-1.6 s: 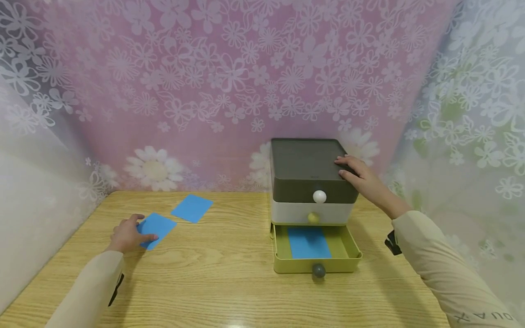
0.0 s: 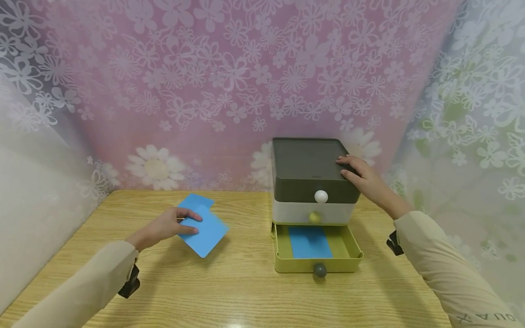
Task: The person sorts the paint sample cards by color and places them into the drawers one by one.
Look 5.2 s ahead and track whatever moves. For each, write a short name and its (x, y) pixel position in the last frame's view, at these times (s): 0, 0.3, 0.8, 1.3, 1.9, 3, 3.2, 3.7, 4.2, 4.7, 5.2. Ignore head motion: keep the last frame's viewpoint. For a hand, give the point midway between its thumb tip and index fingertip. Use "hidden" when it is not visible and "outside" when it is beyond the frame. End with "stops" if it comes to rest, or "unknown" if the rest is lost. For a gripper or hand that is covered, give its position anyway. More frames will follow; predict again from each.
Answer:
blue paint sample card: (203, 231) (236, 239) (287, 246) (310, 244) stops
left hand: (206, 225) (237, 233) (283, 241) (305, 240) (309, 240) (310, 240) (307, 238) (261, 220) (218, 212) (198, 208) (196, 208)

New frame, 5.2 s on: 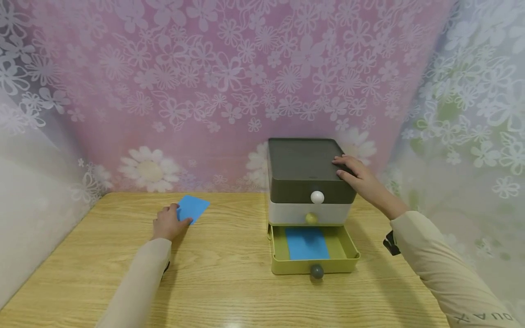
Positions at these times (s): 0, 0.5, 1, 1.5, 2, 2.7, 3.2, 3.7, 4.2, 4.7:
blue paint sample card: (189, 210) (191, 212) (187, 214) (192, 214) (216, 227) (274, 249) (303, 247) (307, 242) stops
left hand: (191, 210) (191, 212) (190, 216) (193, 214) (214, 226) (270, 248) (297, 247) (307, 241) (308, 245) (309, 247)

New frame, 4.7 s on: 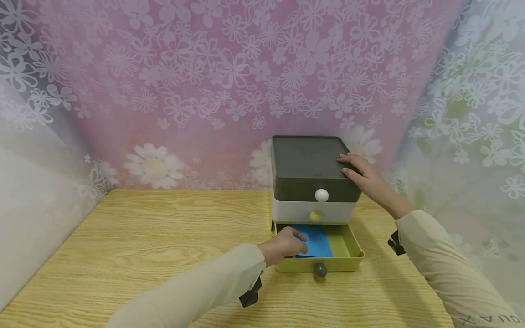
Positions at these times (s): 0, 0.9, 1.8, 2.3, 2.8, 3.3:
yellow-green drawer with dark knob: (318, 248) (318, 248) (319, 249) (318, 247) (313, 239) (309, 231)
left hand: (313, 245) (320, 253) (327, 272) (329, 270) (323, 252) (318, 236)

